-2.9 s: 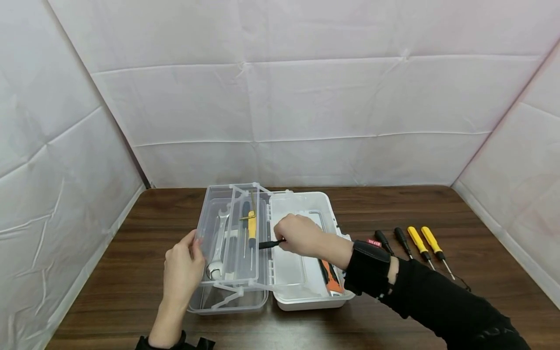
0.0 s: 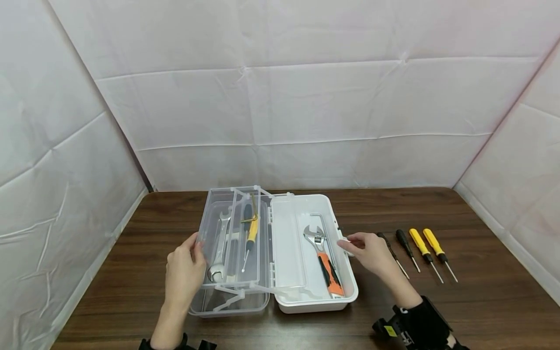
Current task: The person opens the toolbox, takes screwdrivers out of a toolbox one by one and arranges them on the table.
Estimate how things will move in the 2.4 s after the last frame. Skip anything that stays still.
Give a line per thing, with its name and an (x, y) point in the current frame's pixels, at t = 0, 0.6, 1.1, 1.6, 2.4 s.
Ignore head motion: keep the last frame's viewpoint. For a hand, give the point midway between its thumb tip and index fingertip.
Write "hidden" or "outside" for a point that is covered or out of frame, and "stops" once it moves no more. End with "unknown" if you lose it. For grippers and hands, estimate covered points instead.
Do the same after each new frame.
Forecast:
left hand: (204, 237) (203, 236) (204, 235) (212, 220) unknown

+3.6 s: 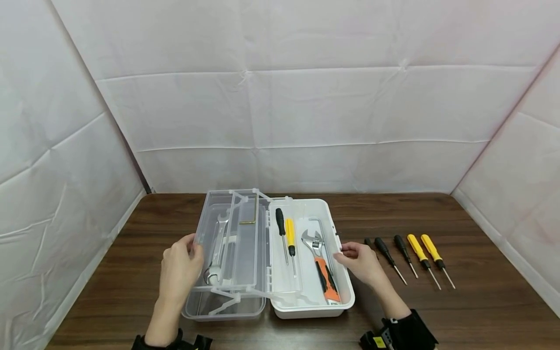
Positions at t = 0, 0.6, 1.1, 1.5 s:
right hand: (337, 250) (337, 244) (301, 217) (284, 214)

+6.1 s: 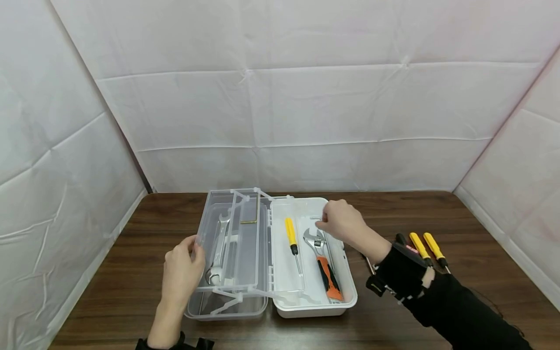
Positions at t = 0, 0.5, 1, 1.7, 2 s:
yellow-handled screwdriver: (293, 245) (293, 245) (289, 245) (284, 243) (282, 239)
right hand: (323, 225) (290, 232) (289, 235) (283, 233) (281, 232)

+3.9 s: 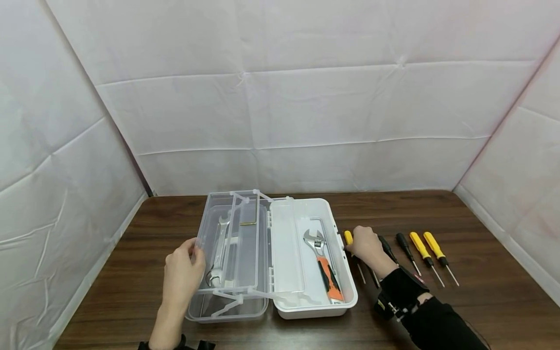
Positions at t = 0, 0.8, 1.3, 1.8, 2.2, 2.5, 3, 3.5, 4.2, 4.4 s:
white toolbox with clear lid: (270, 257) (270, 257) (270, 257) (270, 257) (270, 257) (270, 257) (271, 257) (272, 252) (291, 249) (299, 248)
left hand: (203, 241) (203, 241) (203, 240) (196, 243) (194, 275) (200, 293) (198, 296) (195, 273) (254, 241) (275, 240)
right hand: (350, 243) (340, 238) (338, 244) (339, 245) (338, 245) (338, 245) (337, 245) (338, 244) (339, 243) (348, 233)

